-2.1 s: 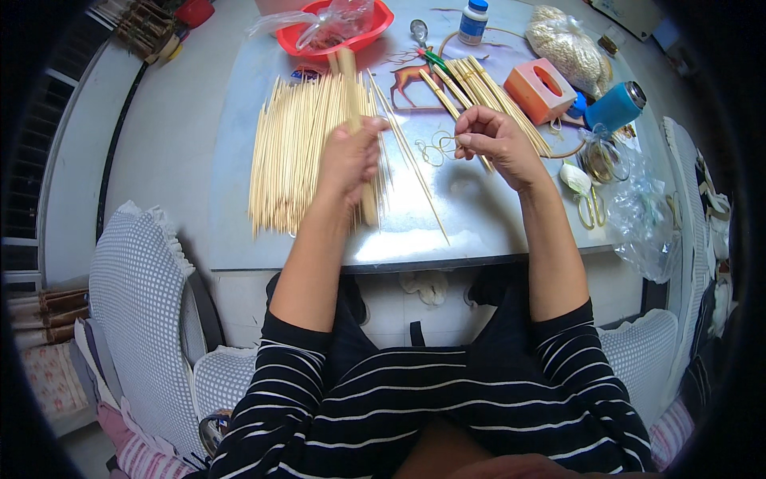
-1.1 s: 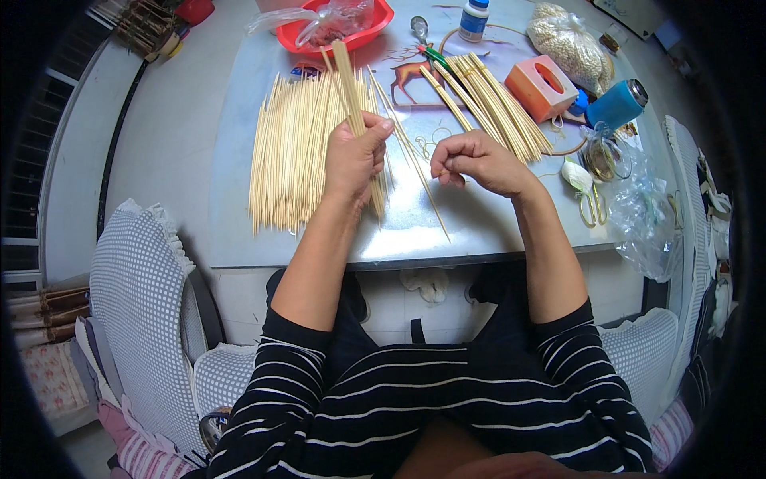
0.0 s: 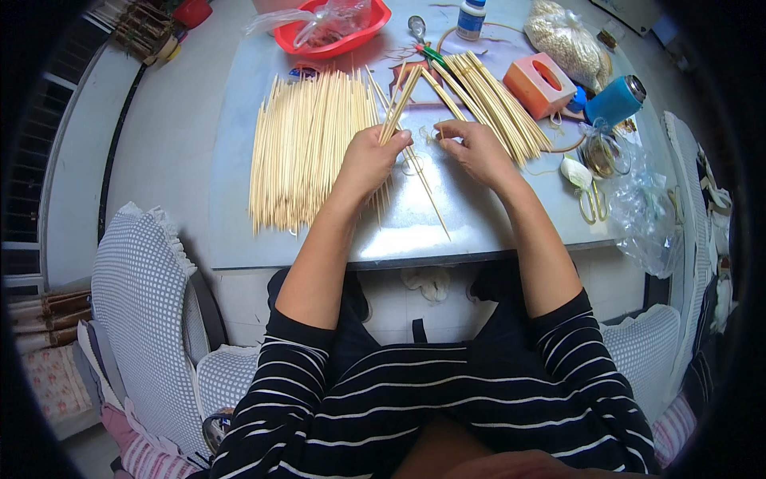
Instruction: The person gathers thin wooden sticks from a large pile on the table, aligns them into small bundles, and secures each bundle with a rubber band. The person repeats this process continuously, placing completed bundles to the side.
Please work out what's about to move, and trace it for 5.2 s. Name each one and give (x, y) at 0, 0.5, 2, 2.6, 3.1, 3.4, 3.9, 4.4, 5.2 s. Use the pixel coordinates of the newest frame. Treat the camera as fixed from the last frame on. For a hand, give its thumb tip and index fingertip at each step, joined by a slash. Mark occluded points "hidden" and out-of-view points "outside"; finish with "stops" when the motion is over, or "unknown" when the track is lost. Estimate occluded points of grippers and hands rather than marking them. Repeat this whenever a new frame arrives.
bundle of wooden sticks: (384, 139) (417, 153) (396, 146) (417, 146) (409, 151) (421, 149) (396, 149) (392, 153) (410, 160)
thin yellow rubber band: (438, 135) (459, 108) (446, 120) (436, 114) (418, 102) (448, 115) (451, 118) (453, 121) (443, 130)
left hand: (410, 131)/(409, 146) (429, 144)/(421, 177) (428, 137)/(397, 155) (424, 125)/(428, 102) (406, 121)/(415, 94) (429, 134)/(440, 107) (421, 141)/(440, 113) (420, 144)/(437, 123) (424, 143)/(438, 126)
right hand: (443, 140)/(439, 128) (461, 124)/(457, 95) (469, 113)/(463, 111) (440, 134)/(441, 135) (471, 116)/(463, 126) (502, 106)/(485, 108) (480, 112)/(460, 100) (466, 126)/(447, 116) (462, 120)/(449, 94)

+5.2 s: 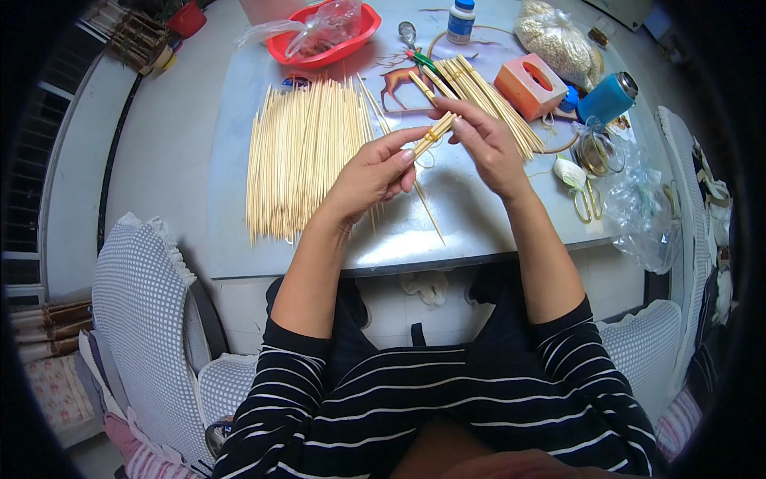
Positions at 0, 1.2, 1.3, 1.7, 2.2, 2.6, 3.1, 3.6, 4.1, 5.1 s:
bundle of wooden sticks: (401, 168) (477, 143) (482, 142) (445, 137) (431, 135) (450, 110) (488, 105) stops
thin yellow rubber band: (432, 137) (512, 100) (523, 95) (506, 110) (492, 112) (460, 47) hidden hidden hidden hidden
left hand: (414, 150)/(428, 133) (447, 184)/(452, 171) (448, 188)/(453, 184) (403, 153)/(408, 159) (381, 159)/(386, 162) (437, 170)/(441, 178) (365, 147)/(366, 149) (382, 163)/(378, 158) (376, 163)/(372, 160) (395, 159)/(399, 172)
right hand: (450, 126)/(438, 100) (503, 102)/(484, 106) (514, 96)/(497, 102) (517, 100)/(513, 100) (502, 102)/(496, 100) (431, 136)/(427, 142) (447, 150)/(456, 137) (415, 168)/(422, 164) (454, 134)/(459, 133) (402, 163)/(415, 161)

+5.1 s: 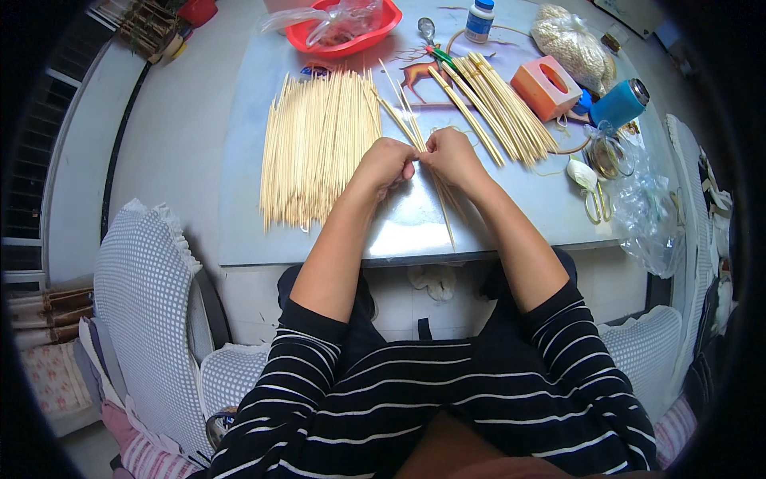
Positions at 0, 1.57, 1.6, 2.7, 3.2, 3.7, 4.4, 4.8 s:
bundle of wooden sticks: (423, 153) (483, 105) (479, 106) (424, 152) (437, 148) (452, 141) (556, 102) (452, 107)
left hand: (414, 152)/(418, 165) (416, 156)/(418, 147) (414, 152)/(413, 146) (416, 120)/(419, 129) (387, 111)/(391, 119) (391, 152)/(385, 152) (420, 130)/(415, 136) (420, 118)/(423, 121)
right hand: (420, 156)/(433, 155) (475, 99)/(454, 105) (472, 104)/(450, 109) (418, 154)/(396, 162) (425, 140)/(405, 149) (435, 130)/(425, 137) (532, 78)/(504, 105) (437, 123)/(434, 145)

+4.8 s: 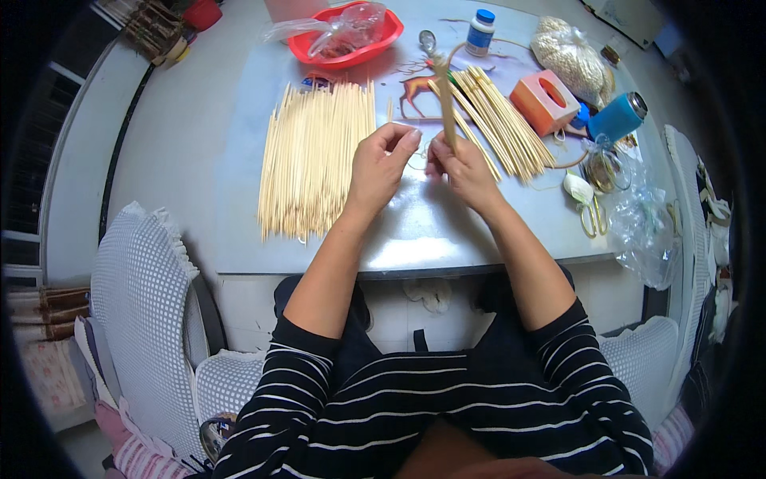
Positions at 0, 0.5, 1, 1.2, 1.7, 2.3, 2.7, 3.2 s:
bundle of wooden sticks: (449, 123) (423, 151) (415, 157) (413, 159) (414, 156) (298, 140) (297, 138) (341, 142)
single thin wooden stick: hidden hidden hidden hidden (432, 148) (386, 156) (397, 156) (409, 156)
left hand: (416, 134)/(420, 137) (411, 137)/(416, 149) (404, 132)/(408, 131) (404, 130)/(407, 129) (433, 148)/(444, 152) (278, 107)/(293, 125) (279, 107)/(293, 124) (345, 109)/(357, 124)
right hand: (434, 140)/(431, 160) (423, 153)/(413, 182) (419, 158)/(407, 189) (420, 157)/(417, 194) (409, 177)/(417, 203) (409, 161)/(419, 161) (392, 150)/(406, 140) (402, 149)/(410, 148)

